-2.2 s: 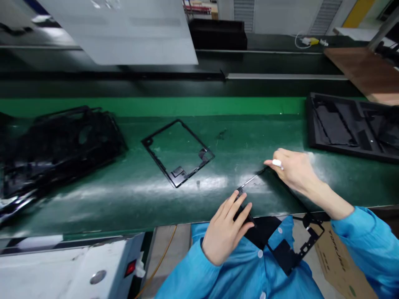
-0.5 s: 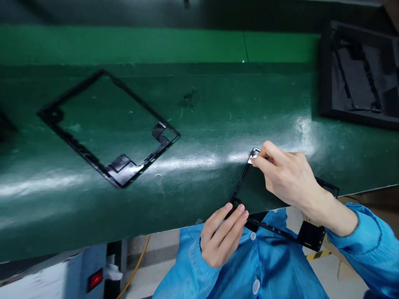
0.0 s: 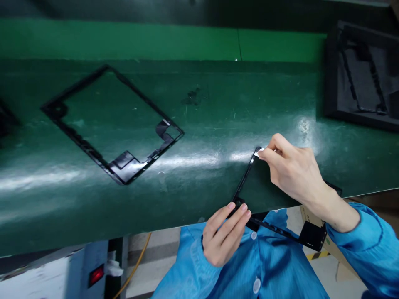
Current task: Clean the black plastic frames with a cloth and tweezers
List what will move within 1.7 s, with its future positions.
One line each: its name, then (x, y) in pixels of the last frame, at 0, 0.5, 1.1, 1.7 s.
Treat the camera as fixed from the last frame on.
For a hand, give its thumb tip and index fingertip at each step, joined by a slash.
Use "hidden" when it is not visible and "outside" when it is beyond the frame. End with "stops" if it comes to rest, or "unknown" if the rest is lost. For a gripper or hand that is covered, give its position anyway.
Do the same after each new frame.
small white cloth: (259, 152) (251, 165) (245, 176) (240, 190)
right hand: (274, 154)/(264, 162) (267, 165)/(258, 172) (257, 178)/(250, 182) (253, 185)/(246, 189)

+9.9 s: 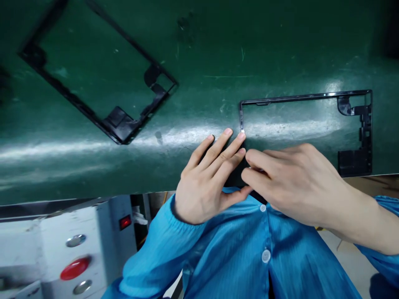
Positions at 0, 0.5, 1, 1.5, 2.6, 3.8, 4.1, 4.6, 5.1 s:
black plastic frame: (305, 137) (305, 139) (305, 140) (306, 141) (308, 143) (307, 143) (308, 143) (309, 144) (311, 143)
left hand: (247, 178)/(248, 151) (251, 179)/(251, 150) (248, 176)/(252, 148) (248, 177)/(252, 149) (248, 176)/(252, 153) (243, 175)/(253, 152) (241, 173)/(253, 152) (247, 176)/(253, 154) (244, 174)/(257, 150)
right hand: (256, 169)/(263, 186) (257, 167)/(263, 186) (252, 170)/(261, 186) (250, 174)/(266, 189) (255, 180)/(274, 197) (248, 179)/(259, 196) (248, 178)/(258, 198) (258, 182)/(274, 200) (257, 179)/(274, 198)

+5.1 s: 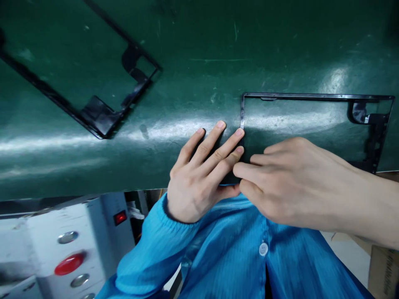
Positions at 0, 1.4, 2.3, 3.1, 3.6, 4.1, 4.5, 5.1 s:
black plastic frame: (313, 139) (314, 141) (307, 147) (307, 154) (313, 142) stops
small white cloth: hidden hidden hidden hidden (279, 183) (265, 183) (281, 181) (264, 181)
pink and silver tweezers: hidden hidden (328, 180) (313, 183) (303, 186) hidden hidden hidden
left hand: (239, 171)/(253, 146) (251, 180)/(250, 151) (253, 183)/(245, 151) (247, 175)/(243, 155) (254, 184)/(246, 150) (258, 180)/(253, 152) (259, 181)/(252, 153) (258, 179)/(250, 153)
right hand: (253, 177)/(270, 197) (258, 185)/(278, 204) (331, 182)/(307, 190) unknown

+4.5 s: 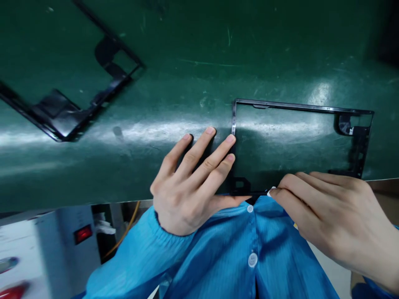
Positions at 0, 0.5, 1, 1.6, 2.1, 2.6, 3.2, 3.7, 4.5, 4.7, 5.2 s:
black plastic frame: (300, 150) (301, 149) (297, 150) (298, 149) (299, 155) (308, 167) (308, 167) (318, 190) hidden hidden hidden
small white cloth: (271, 192) (254, 192) (275, 184) (272, 184) (274, 170) (279, 210) (198, 156) stops
pink and silver tweezers: hidden hidden hidden hidden (289, 167) (308, 198) (352, 153) outside hidden hidden hidden
left hand: (249, 190)/(242, 161) (248, 190)/(240, 162) (248, 186)/(237, 159) (251, 191)/(241, 161) (224, 156)/(230, 132) (286, 204)/(277, 201) (193, 156)/(186, 138) (258, 169)/(246, 162) (227, 260)/(261, 231) (227, 262)/(262, 235) (241, 278)/(273, 249)
right hand: (286, 193)/(280, 205) (267, 199)/(265, 212) (299, 188)/(283, 192) (298, 192)/(282, 192) (279, 167)/(275, 170) (293, 198)/(282, 201) (346, 160)/(347, 155) unknown

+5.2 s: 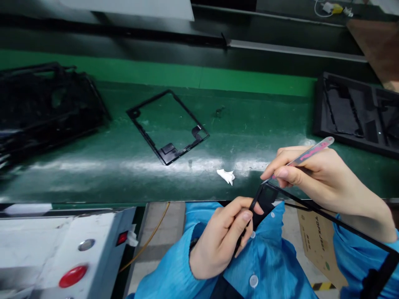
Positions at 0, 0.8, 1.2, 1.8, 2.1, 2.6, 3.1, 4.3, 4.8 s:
black plastic frame: (309, 259) (311, 264) (309, 264) (309, 262) (309, 263) (308, 262) (308, 246) (306, 255) (303, 261)
pink and silver tweezers: (300, 159) (288, 169) (285, 170) (293, 165) (293, 168) (287, 173) (300, 165) (292, 161) (289, 175)
left hand: (249, 210)/(262, 213) (251, 212)/(262, 216) (251, 212)/(262, 215) (251, 213)/(262, 216) (251, 211)/(262, 215) (252, 212)/(263, 215) (253, 211)/(263, 218) (258, 236)/(265, 224) (256, 231)/(267, 222)
right hand: (273, 174)/(276, 191) (262, 192)/(261, 203) (261, 193)/(262, 206) (264, 189)/(263, 198) (264, 191)/(262, 201) (262, 195)/(262, 208) (273, 186)/(270, 197) (270, 175)/(273, 185) (269, 189)/(268, 196)

